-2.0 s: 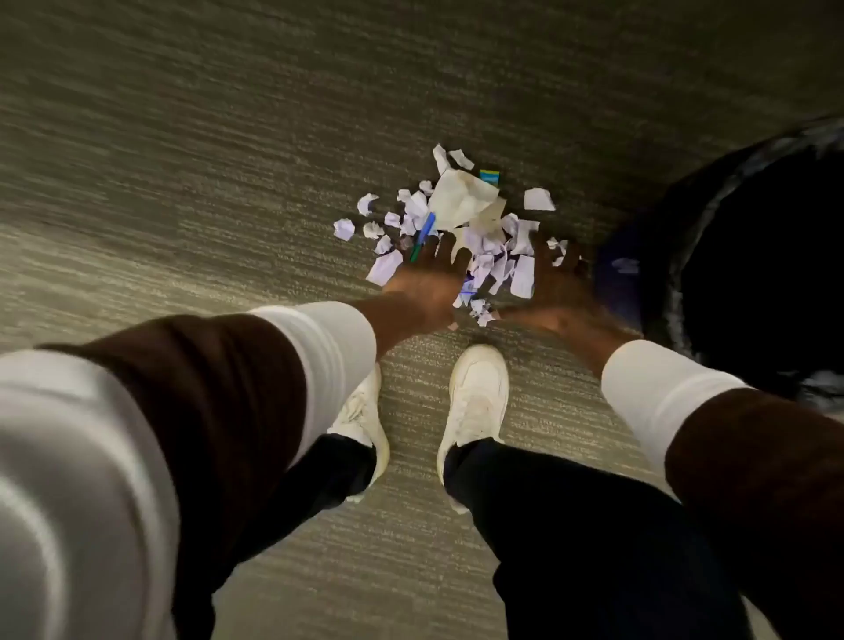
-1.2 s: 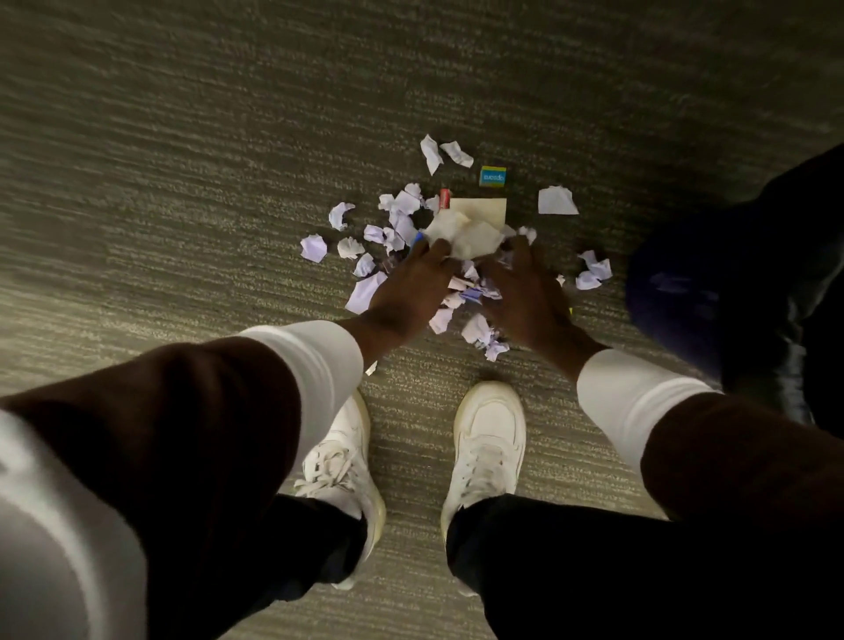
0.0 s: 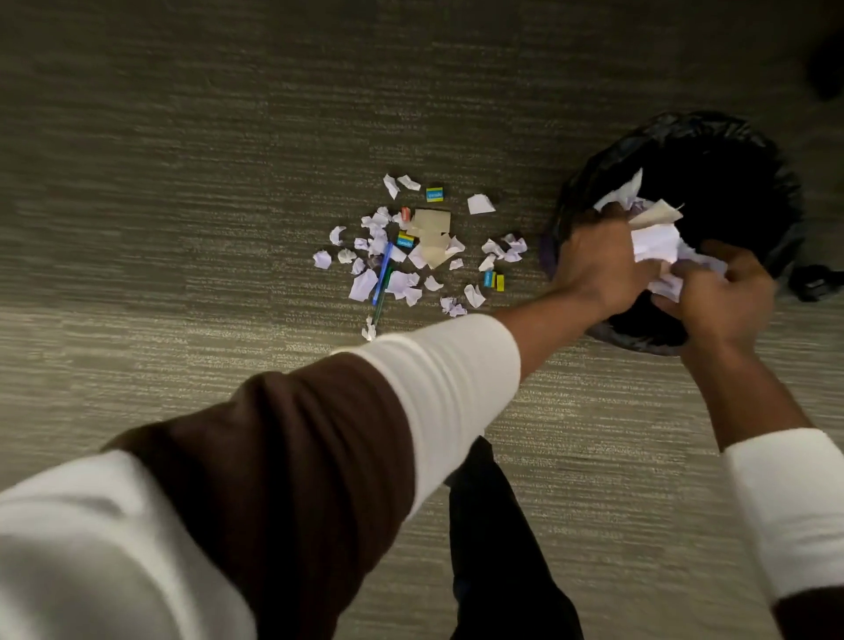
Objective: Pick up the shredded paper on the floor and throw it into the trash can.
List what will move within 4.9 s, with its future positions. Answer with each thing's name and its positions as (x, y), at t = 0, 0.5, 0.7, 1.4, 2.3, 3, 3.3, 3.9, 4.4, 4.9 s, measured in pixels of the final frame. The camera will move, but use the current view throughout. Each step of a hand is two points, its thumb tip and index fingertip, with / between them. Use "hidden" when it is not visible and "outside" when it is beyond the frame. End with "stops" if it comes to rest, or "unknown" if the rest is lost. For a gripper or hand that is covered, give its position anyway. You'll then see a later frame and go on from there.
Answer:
beige and white paper scraps: (431, 235) (431, 235) (431, 235) (422, 230) (454, 263) (691, 244) hidden hidden hidden hidden
handful of paper scraps: (404, 286) (404, 286) (404, 286) hidden (415, 293) (603, 261) (616, 251) hidden hidden hidden
handful of paper scraps: hidden hidden hidden hidden hidden (498, 252) (498, 252) (498, 252) (490, 248) (477, 282)
right hand: (675, 261)/(689, 245) (556, 259)/(562, 235) (446, 270)/(472, 225) (411, 270)/(423, 203) (462, 268)/(460, 257) (665, 244)/(701, 238) (668, 272)/(682, 250) (464, 301)/(486, 252) (463, 286)/(475, 237) (478, 300)/(467, 287)

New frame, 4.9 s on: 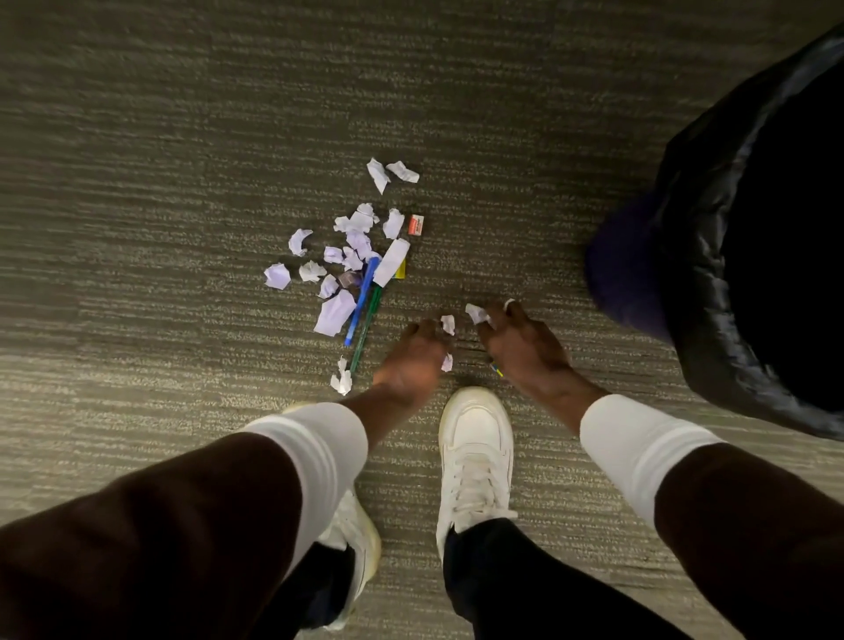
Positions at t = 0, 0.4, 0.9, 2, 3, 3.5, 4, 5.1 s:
handful of paper scraps: (446, 360) (441, 360) outside hidden hidden hidden hidden hidden
handful of paper scraps: (498, 311) (516, 342) outside hidden hidden hidden hidden hidden
small paper scraps: hidden (470, 329) (470, 329) (470, 329) (481, 351) (797, 264) hidden hidden
blue and yellow wrapper: hidden (501, 369) (501, 369) (501, 369) (527, 366) outside hidden hidden
left hand: (422, 355)/(447, 334) (414, 360)/(429, 350) (796, 282)/(815, 255) (467, 363)/(443, 321) (456, 349)/(467, 343) (797, 269)/(790, 274) outside (335, 332)/(277, 259)
right hand: (501, 337)/(484, 318) (519, 342)/(512, 332) outside (520, 386)/(524, 373) (522, 372)/(525, 354) outside outside (390, 293)/(342, 180)

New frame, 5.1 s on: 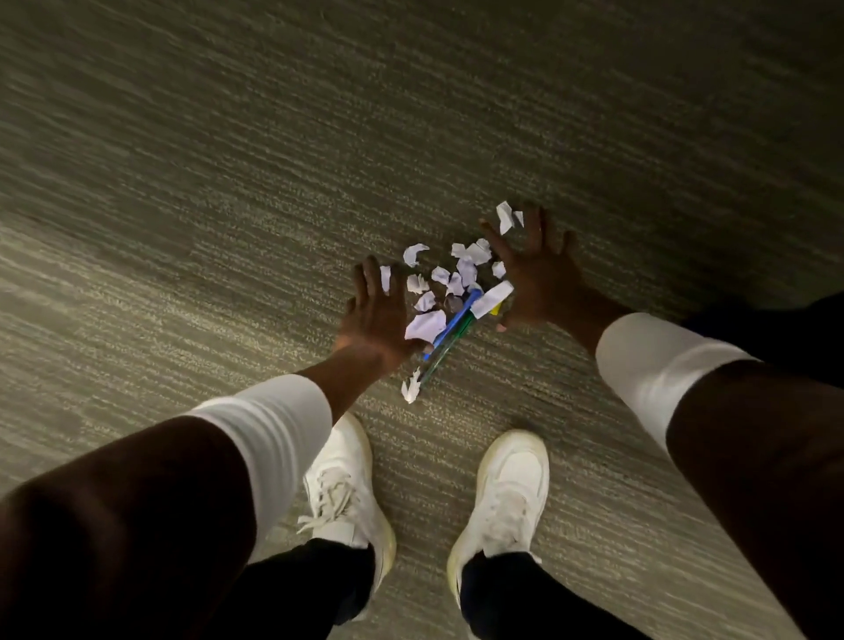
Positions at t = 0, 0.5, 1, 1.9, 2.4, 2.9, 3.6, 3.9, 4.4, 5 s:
handful of paper scraps: (455, 274) (455, 284) (469, 302) (801, 444) outside hidden hidden hidden hidden hidden
handful of paper scraps: hidden hidden hidden (461, 279) (461, 279) (461, 279) (461, 279) (464, 281) (450, 274) (441, 284)
paper scraps with red wrapper: hidden hidden hidden (511, 341) (511, 341) (511, 341) (511, 341) (511, 341) (501, 333) (450, 339)
left hand: (430, 348)/(398, 267) (440, 325)/(444, 276) (416, 321)/(428, 295) (706, 455)/(721, 411) outside (819, 499)/(835, 503) (428, 312)/(422, 246) (436, 308)/(491, 229) (439, 302)/(451, 273) (429, 294)/(446, 286)
right hand: (491, 330)/(485, 219) (490, 310)/(468, 258) (514, 305)/(509, 297) outside outside outside (526, 388)/(554, 337) (501, 362)/(520, 316) (511, 347)/(510, 331) (461, 347)/(459, 334)

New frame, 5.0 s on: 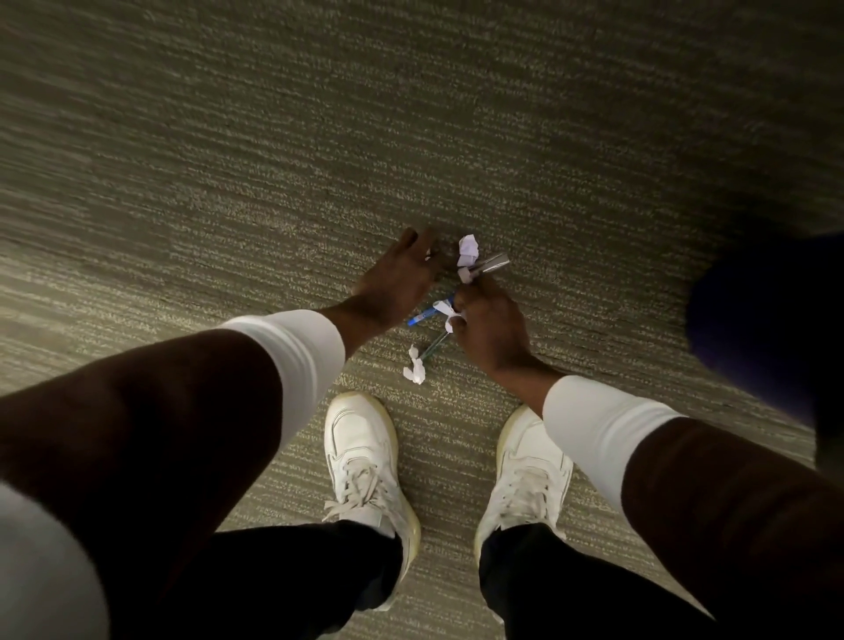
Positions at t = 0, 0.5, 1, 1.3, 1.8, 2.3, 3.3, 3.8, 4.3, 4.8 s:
handful of paper scraps: (430, 255) (566, 305) outside outside hidden hidden hidden hidden hidden hidden
paper scraps with red wrapper: (450, 314) (518, 371) outside outside hidden hidden hidden hidden hidden hidden
crumpled paper scrap: (415, 367) (415, 367) (415, 367) (415, 367) (415, 367) (417, 365) (421, 361) (515, 398) (532, 372) (640, 423)
crumpled paper scrap: (468, 249) (468, 249) (468, 249) (468, 249) (468, 249) (468, 249) (507, 257) (641, 403) (649, 383) (706, 478)
left hand: (420, 268)/(438, 256) (445, 327)/(459, 296) outside outside outside (454, 420)/(447, 418) (414, 367)/(407, 356) (514, 403)/(508, 392) (534, 382)/(526, 367) (641, 436)/(627, 427)
right hand: (463, 321)/(459, 308) (516, 379)/(531, 371) outside outside outside (593, 335)/(600, 324) (496, 263)/(505, 258) (645, 401)/(639, 405) (666, 384)/(655, 378) (692, 481)/(688, 471)

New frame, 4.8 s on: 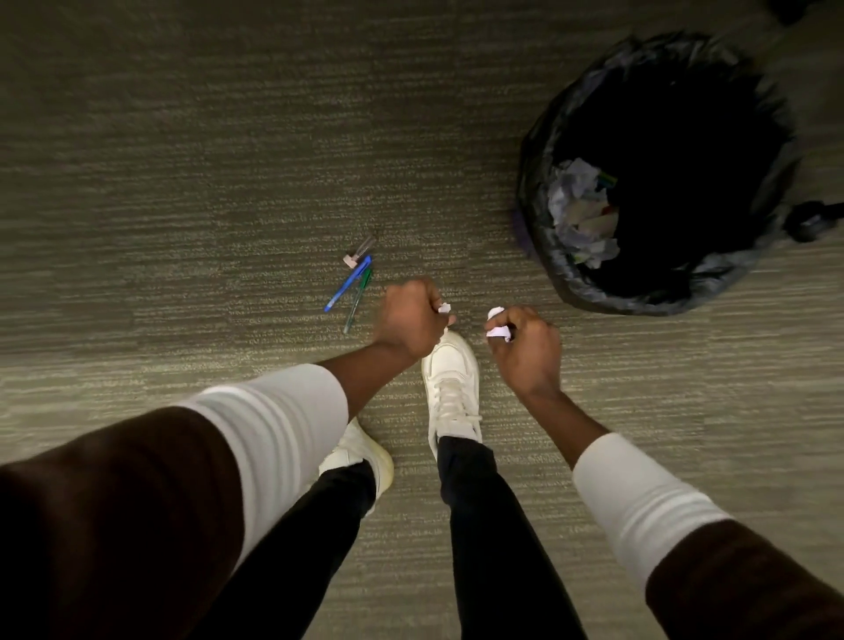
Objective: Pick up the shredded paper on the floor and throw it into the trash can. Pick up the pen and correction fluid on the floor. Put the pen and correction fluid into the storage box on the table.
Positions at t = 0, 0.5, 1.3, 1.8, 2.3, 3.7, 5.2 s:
blue and green pens: (351, 286) (351, 286) (351, 286) (351, 286) (352, 285) (466, 331) hidden
pink-capped correction fluid: (360, 252) (360, 252) (360, 252) (360, 252) (366, 246) outside hidden
crumpled paper scrap: (444, 309) (615, 221) hidden hidden hidden hidden hidden
crumpled paper scrap: (498, 329) (669, 254) hidden hidden hidden hidden hidden
left hand: (453, 317)/(438, 314) (615, 232)/(599, 234) (519, 253)/(518, 266) (322, 266)/(316, 268) (364, 250)/(353, 243) outside unknown
right hand: (497, 335)/(489, 329) (646, 258)/(645, 252) (579, 289)/(570, 281) (365, 314)/(389, 327) (323, 279)/(362, 288) (429, 344)/(442, 287) unknown

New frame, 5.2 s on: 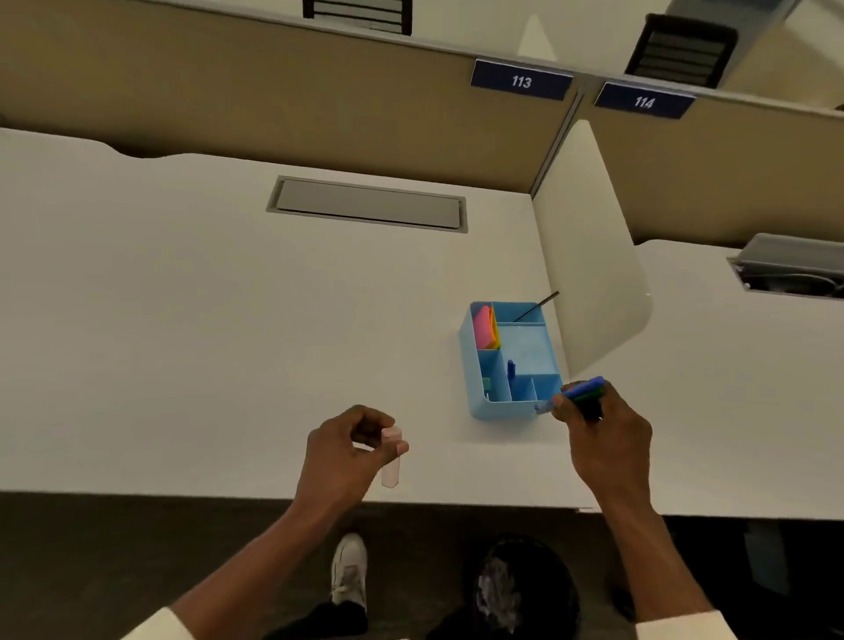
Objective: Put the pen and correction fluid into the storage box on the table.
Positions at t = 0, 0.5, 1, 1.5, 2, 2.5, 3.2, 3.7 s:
blue and green pens: (576, 395) (534, 374) (517, 380) stops
pink-capped correction fluid: (390, 455) (404, 436) (435, 459) (473, 431) (546, 414) (573, 374) (551, 385) (558, 390)
left hand: (405, 443)/(391, 427) (413, 423)/(399, 409) (440, 445)/(424, 433) (480, 423)/(466, 416) (504, 388)/(491, 399) (485, 390)/(474, 394) (486, 387)/(466, 402) (487, 387)/(467, 406)
right hand: (558, 399)/(567, 397) (524, 382)/(536, 379) (512, 394)/(523, 382) (470, 453)/(479, 416) (539, 416)/(547, 383) (558, 380)/(573, 365) (538, 389)/(555, 376) (544, 388)/(555, 382)

